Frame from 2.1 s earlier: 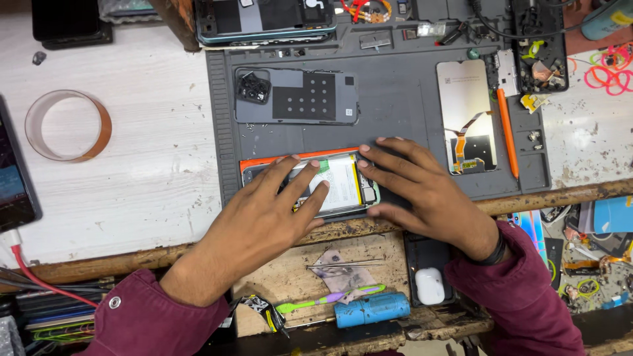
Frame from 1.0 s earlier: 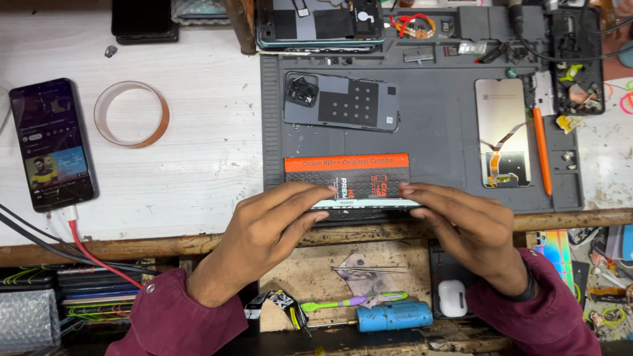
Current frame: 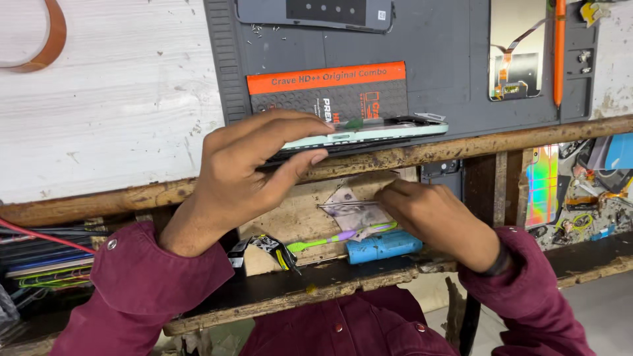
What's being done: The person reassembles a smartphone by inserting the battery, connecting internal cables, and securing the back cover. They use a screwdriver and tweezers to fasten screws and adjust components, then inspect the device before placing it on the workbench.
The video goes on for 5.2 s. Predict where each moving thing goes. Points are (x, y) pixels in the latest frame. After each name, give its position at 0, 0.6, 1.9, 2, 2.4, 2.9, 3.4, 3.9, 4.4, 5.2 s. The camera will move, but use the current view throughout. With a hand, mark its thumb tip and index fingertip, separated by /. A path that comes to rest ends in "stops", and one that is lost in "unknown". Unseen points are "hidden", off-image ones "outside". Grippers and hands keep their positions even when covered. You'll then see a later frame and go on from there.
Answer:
mint-green smartphone with open back: (354, 137) (351, 139) (353, 132) (354, 130) (359, 126) (361, 126) (363, 129) (363, 128) (349, 132) (328, 126)
left hand: (323, 158)/(324, 133) (323, 159)/(325, 130) (330, 156)/(334, 125) (331, 157)/(336, 125) (331, 153)/(336, 121) (334, 158)/(338, 123) (334, 155)/(339, 129) (332, 153)/(341, 128) (331, 151)/(338, 121) (280, 145)/(289, 120)
right hand: (391, 211)/(381, 198) (445, 126)/(438, 112) (380, 159)/(376, 148) (379, 158)/(376, 146) (380, 156)/(376, 144) (368, 164)/(372, 146) (378, 160)/(379, 145) (360, 205)/(366, 196) (385, 167)/(397, 134) (375, 136)/(372, 117)

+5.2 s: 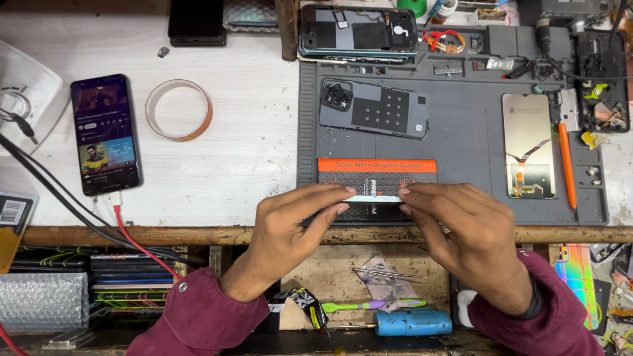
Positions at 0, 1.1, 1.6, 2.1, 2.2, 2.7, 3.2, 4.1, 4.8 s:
mint-green smartphone with open back: (376, 199) (416, 191) (419, 188) (441, 203) (429, 204) (411, 218) (413, 223) (385, 189) (401, 189)
left hand: (340, 208)/(349, 192) (400, 201)/(408, 182) (399, 199)/(410, 177) (415, 207)/(423, 189) (406, 204)/(409, 184) (380, 225)/(391, 196) (378, 227)/(397, 210) (366, 197)/(377, 173) (391, 199)/(409, 179)
right hand: (409, 210)/(408, 195) (475, 186)/(474, 170) (444, 200)/(448, 175) (476, 215)/(490, 184) (475, 225)/(485, 196) (439, 237)/(448, 205) (432, 231)/(445, 211) (419, 200)/(430, 182) (414, 205)/(422, 186)

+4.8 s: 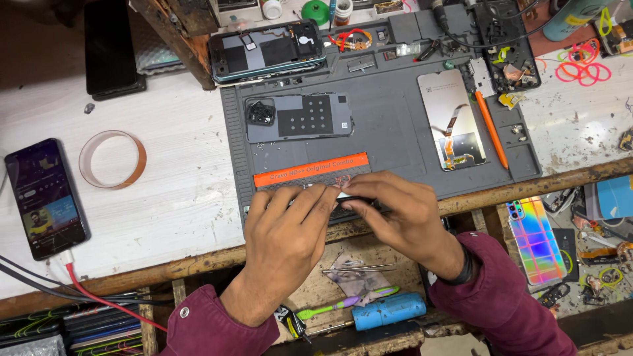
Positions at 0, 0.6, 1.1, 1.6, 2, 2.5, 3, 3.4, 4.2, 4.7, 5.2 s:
mint-green smartphone with open back: (331, 196) (329, 200) (312, 203) (297, 201) (324, 219) (316, 218) (324, 193) (322, 199) (318, 198) (301, 200) (306, 210)
long metal tweezers: (358, 269) (358, 269) (358, 269) (358, 269) (358, 269) (358, 269) (358, 269) (358, 269) (358, 269) (358, 269) (413, 259)
left hand: (325, 207)/(332, 185) (323, 219)/(322, 189) (280, 222)/(257, 178) (269, 216)/(258, 189) (308, 233)/(309, 206) (304, 227)/(310, 204) (286, 231)/(235, 156) (289, 218)/(308, 184) (308, 204)/(302, 181) (275, 200)/(271, 204) (294, 219)/(291, 200)
right hand: (350, 207)/(351, 188) (347, 207)/(349, 192) (351, 207)/(351, 185) (421, 158)/(422, 149) (341, 232)/(333, 196) (338, 216)/(328, 194) (357, 188)/(352, 161) (357, 207)/(351, 182) (342, 203)/(341, 182) (389, 275)/(379, 265) (381, 253)/(383, 245)

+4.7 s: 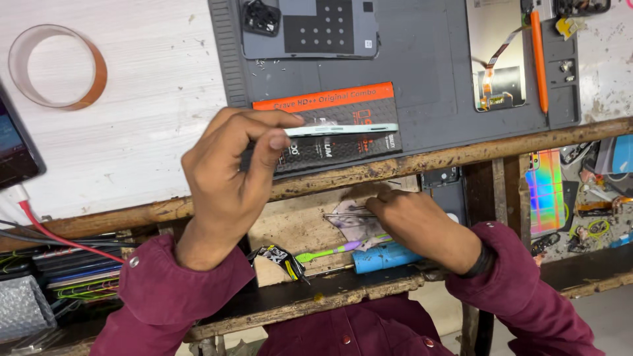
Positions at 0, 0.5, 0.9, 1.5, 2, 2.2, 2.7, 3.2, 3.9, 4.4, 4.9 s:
mint-green smartphone with open back: (321, 131) (325, 143) (325, 137) (322, 141) (321, 142) (320, 141) (322, 141) (323, 143) (322, 142) (319, 141) (336, 146)
long metal tweezers: (351, 216) (444, 208) (434, 188) (433, 183) (407, 205) (404, 206) (394, 205) (410, 210) (420, 207) (331, 216) (331, 216)
left hand: (288, 127)/(281, 132) (307, 153)/(308, 129) (305, 154)/(306, 124) (306, 155)/(307, 127) (303, 154)/(307, 127) (303, 156)/(307, 128) (303, 155)/(307, 127) (305, 154)/(308, 129) (303, 156)/(309, 130) (294, 140)/(292, 140) (317, 160)/(314, 139)
right hand: (384, 217)/(374, 206) (399, 199)/(406, 191) (380, 158)/(392, 145) (371, 157)/(376, 145) (365, 161)/(356, 152) (366, 161)/(353, 152) (356, 166)/(347, 159) (365, 164)/(355, 151) (367, 175)/(364, 159) (352, 228)/(356, 218) (371, 156)/(371, 137)

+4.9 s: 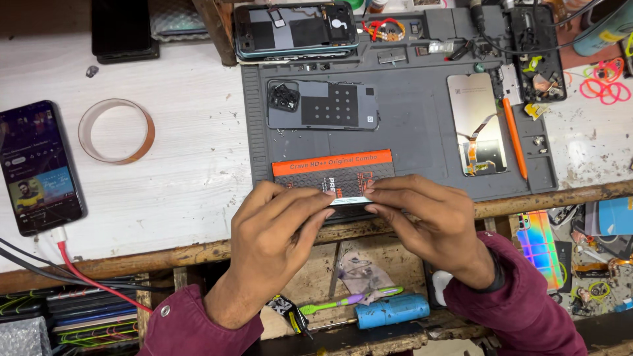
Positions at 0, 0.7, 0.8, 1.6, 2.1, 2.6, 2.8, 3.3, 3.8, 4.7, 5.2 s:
mint-green smartphone with open back: (344, 201) (335, 204) (332, 206) (305, 203) (300, 209) (314, 227) (313, 235) (342, 221) (338, 200) (331, 194) (328, 193)
left hand: (328, 212)/(327, 195) (201, 173)/(209, 159) (213, 183)/(223, 168) (275, 228)/(269, 182) (277, 210)/(275, 182) (274, 243)/(271, 206) (276, 240)/(275, 200) (312, 274)/(277, 185) (289, 214)/(284, 191) (293, 238)/(295, 201) (299, 234)/(297, 200)
right hand: (373, 210)/(373, 195) (365, 212)/(366, 191) (363, 210)/(364, 190) (325, 206)/(325, 192) (325, 209)/(328, 189) (349, 218)/(353, 197) (341, 226)/(343, 198) (364, 206)/(372, 165) (385, 201)/(390, 165) (352, 222)/(352, 191) (346, 223)/(338, 178)

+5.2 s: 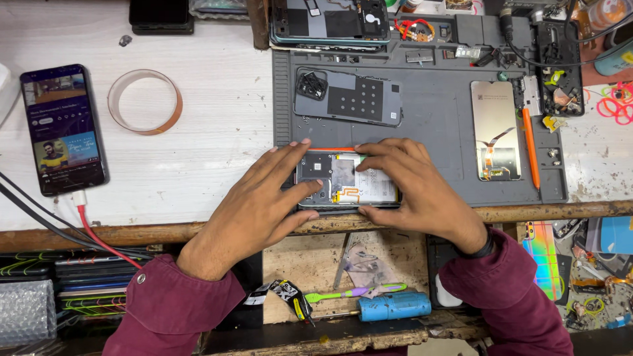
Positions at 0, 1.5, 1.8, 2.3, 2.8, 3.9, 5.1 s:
mint-green smartphone with open back: (348, 180) (347, 179) (348, 197) (340, 224) (338, 223) (335, 230) (332, 233)
left hand: (316, 218)/(316, 185) (313, 208)/(307, 166) (328, 230)/(301, 162) (328, 220)/(324, 197) (329, 220)/(327, 193) (327, 222)/(326, 191) (327, 215)/(321, 182)
right hand: (363, 212)/(360, 166) (369, 205)/(364, 176) (382, 211)/(392, 183) (364, 248)/(368, 212) (363, 244)/(365, 210) (360, 250)/(361, 212) (357, 250)/(358, 210)

